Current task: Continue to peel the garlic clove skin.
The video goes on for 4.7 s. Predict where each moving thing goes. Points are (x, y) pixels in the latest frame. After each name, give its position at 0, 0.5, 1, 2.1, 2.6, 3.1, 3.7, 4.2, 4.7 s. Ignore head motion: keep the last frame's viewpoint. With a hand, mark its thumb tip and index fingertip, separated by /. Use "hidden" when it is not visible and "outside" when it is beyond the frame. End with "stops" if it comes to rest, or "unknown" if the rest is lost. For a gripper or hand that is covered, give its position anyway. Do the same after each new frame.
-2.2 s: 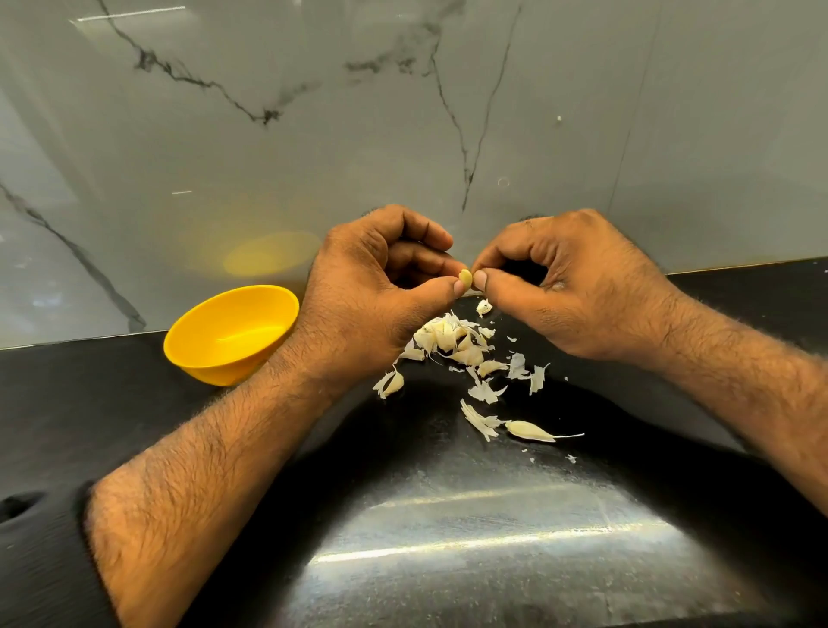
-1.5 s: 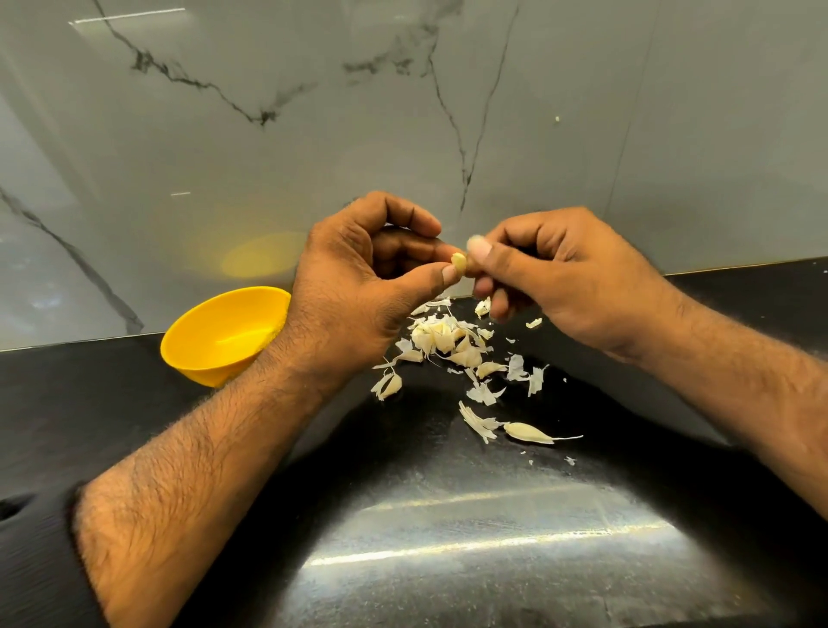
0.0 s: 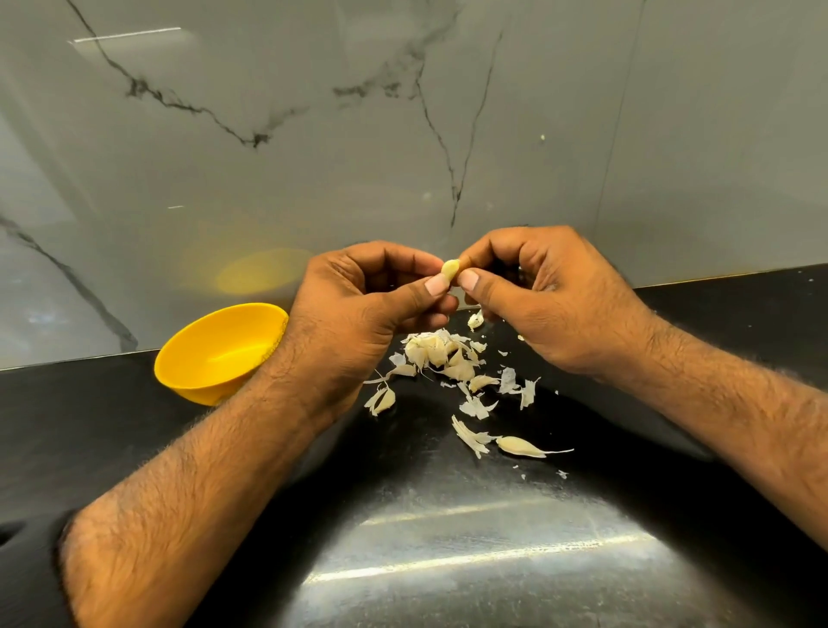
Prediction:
small pale garlic clove: (450, 269) (447, 274) (445, 288) (446, 298) (452, 287) (450, 273) (451, 281) (446, 289) hidden
left hand: (439, 290)/(439, 275) (449, 296)/(436, 274) (452, 297)/(441, 283) (451, 303)/(445, 289) (460, 304)/(444, 287) (448, 298)/(437, 269) (451, 299)/(445, 275) (447, 298)/(444, 285) (447, 313)/(456, 302)
right hand: (466, 274)/(455, 282) (464, 279)/(450, 277) (460, 290)/(457, 282) (455, 307)/(465, 300) (466, 278)/(466, 286) (467, 268)/(459, 281) (463, 272)/(458, 279) (460, 287)/(452, 289) (460, 309)/(462, 318)

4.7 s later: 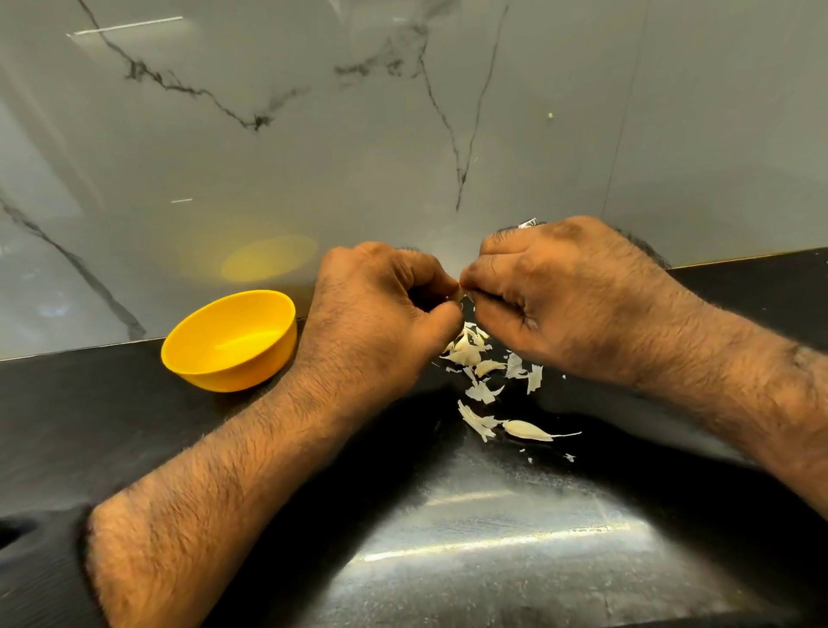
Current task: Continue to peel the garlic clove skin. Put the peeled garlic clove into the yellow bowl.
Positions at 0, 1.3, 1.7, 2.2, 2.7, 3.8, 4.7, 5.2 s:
small pale garlic clove: hidden (450, 271) (435, 255) (463, 270) hidden hidden hidden hidden
long-stemmed unpeeled garlic clove: (525, 430) (525, 430) (525, 430) (525, 430) (525, 430) (525, 430) (526, 431) (506, 388)
ragged piece of garlic skin: (477, 421) (477, 421) (477, 421) (477, 421) (477, 421) (477, 421) (476, 412) (464, 391)
left hand: (452, 297)/(462, 286) (454, 287)/(446, 269) (435, 269)/(428, 252) (446, 280)/(441, 267) (396, 221)/(388, 226) (263, 221)/(254, 232) (428, 290)/(420, 280) (427, 292)/(417, 282)
right hand: (466, 293)/(468, 302) (481, 267)/(473, 277) (491, 264)/(489, 278) (461, 281)/(449, 254) (472, 270)/(464, 272) (382, 259)/(393, 253) (516, 424)/(493, 410) (515, 396)/(499, 382)

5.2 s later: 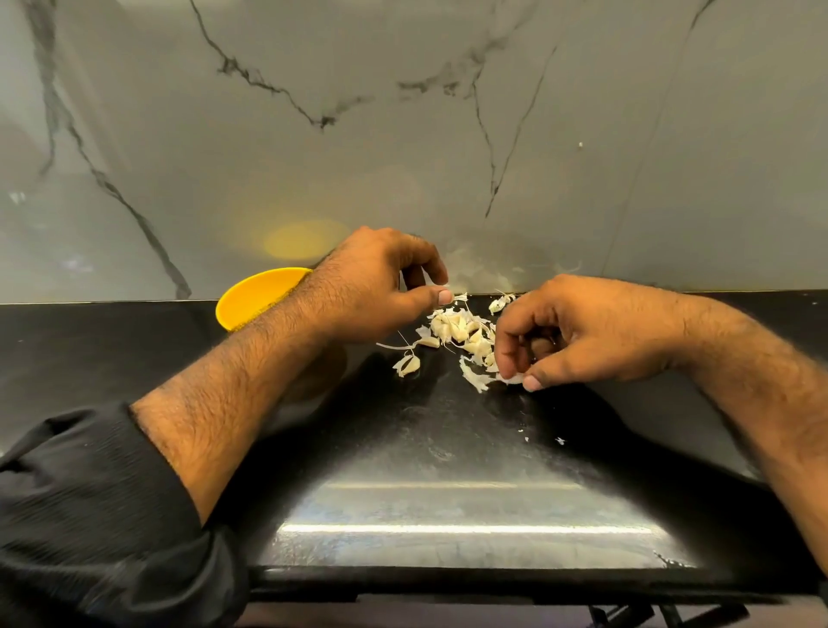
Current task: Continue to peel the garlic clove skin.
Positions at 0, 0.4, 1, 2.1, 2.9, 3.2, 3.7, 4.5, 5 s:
small white garlic clove: hidden hidden hidden hidden (513, 263) (509, 260) (499, 259) (496, 266) (495, 266)
left hand: (453, 287)/(444, 277) (415, 255)/(415, 252) (432, 256)/(424, 255) (482, 270)/(461, 269) (482, 263)/(480, 253) (495, 271)/(490, 266) (493, 256)/(490, 260) (482, 262)/(481, 271) (483, 264)/(490, 274)
right hand: (519, 386)/(507, 372) (427, 352)/(405, 345) (515, 288)/(506, 286) (521, 323)/(523, 321) (529, 278)/(511, 264) (526, 268)/(514, 261) (515, 270)/(513, 258) (509, 272)/(499, 269) (498, 267)/(504, 275)

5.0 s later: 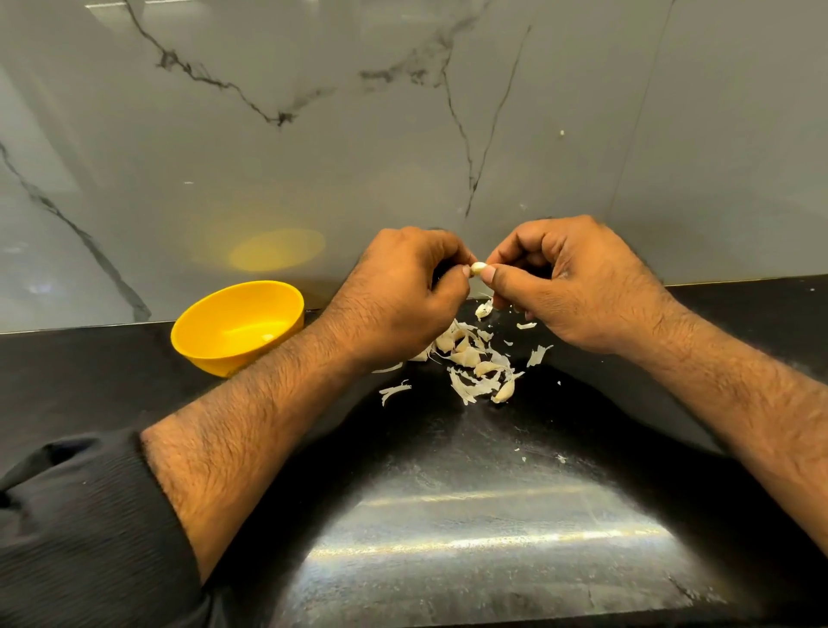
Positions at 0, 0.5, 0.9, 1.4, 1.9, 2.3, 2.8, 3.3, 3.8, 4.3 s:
small white garlic clove: (479, 268) (481, 250) (485, 251) (479, 255) (487, 265) (488, 262) (482, 269) (485, 265) (491, 264) (488, 253)
left hand: (465, 266)/(474, 277) (446, 246)/(458, 256) (466, 254)/(474, 237) (463, 256)/(465, 254) (472, 272)/(474, 263) (462, 265)/(471, 256) (472, 273)/(477, 264) (478, 262)/(478, 257) (474, 265)/(482, 260) (471, 274)/(471, 250)
right hand: (482, 268)/(488, 277) (490, 246)/(485, 275) (490, 254)/(484, 288) (489, 261)/(492, 266) (489, 267)/(486, 272) (496, 264)/(488, 268) (494, 266)/(484, 275) (493, 261)/(481, 276) (494, 267)/(494, 293) (509, 250)/(493, 261)

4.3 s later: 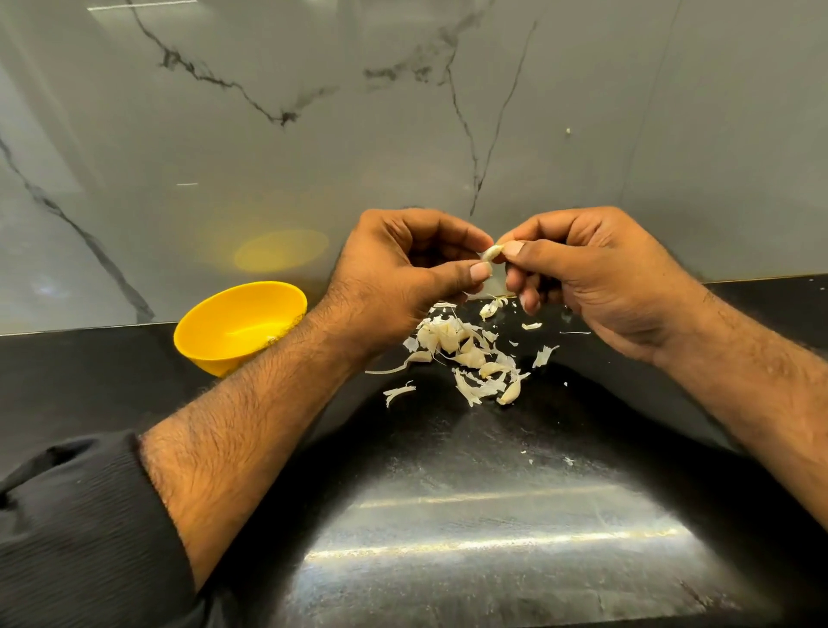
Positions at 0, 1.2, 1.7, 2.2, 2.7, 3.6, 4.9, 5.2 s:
small white garlic clove: (493, 253) (498, 261) (501, 255) (494, 253) (486, 235) (492, 245) (492, 249) (492, 253)
left hand: (476, 273)/(476, 250) (467, 270)/(485, 260) (479, 278)/(482, 260) (489, 276)/(486, 267) (468, 257)/(478, 270) stops
right hand: (515, 250)/(499, 261) (512, 257)/(504, 270) (511, 259)/(499, 274) (507, 255)/(496, 269) (511, 262)/(503, 277) (511, 245)/(503, 250) (520, 246)/(515, 246) (504, 254)/(501, 252)

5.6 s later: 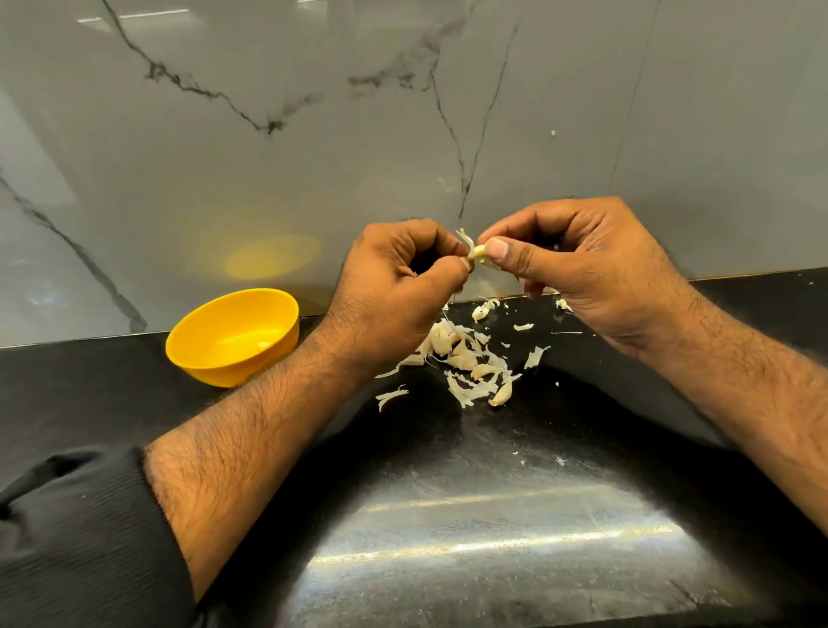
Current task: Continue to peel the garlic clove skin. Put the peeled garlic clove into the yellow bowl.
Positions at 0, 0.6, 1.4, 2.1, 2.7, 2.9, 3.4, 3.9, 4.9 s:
small white garlic clove: (479, 251) (482, 245) (483, 254) (496, 252) (497, 296) (488, 297) (383, 298) (276, 300) hidden
thin strip of garlic skin: (464, 238) (476, 227) (473, 231) outside stops
left hand: (460, 262)/(465, 273) (459, 257)/(468, 262) (460, 256)/(467, 265) (449, 318)/(457, 308) (460, 294)/(451, 276) (459, 294)/(450, 275) (408, 265)/(403, 253) (213, 248)/(200, 256) (449, 284)/(438, 284)
right hand: (495, 250)/(488, 246) (502, 253)/(494, 247) (491, 264)/(489, 253) (496, 265)/(500, 277) (500, 296)/(486, 287) (499, 301)/(488, 291) (470, 290)/(456, 290) (283, 298)/(273, 292) (526, 400)/(502, 379)

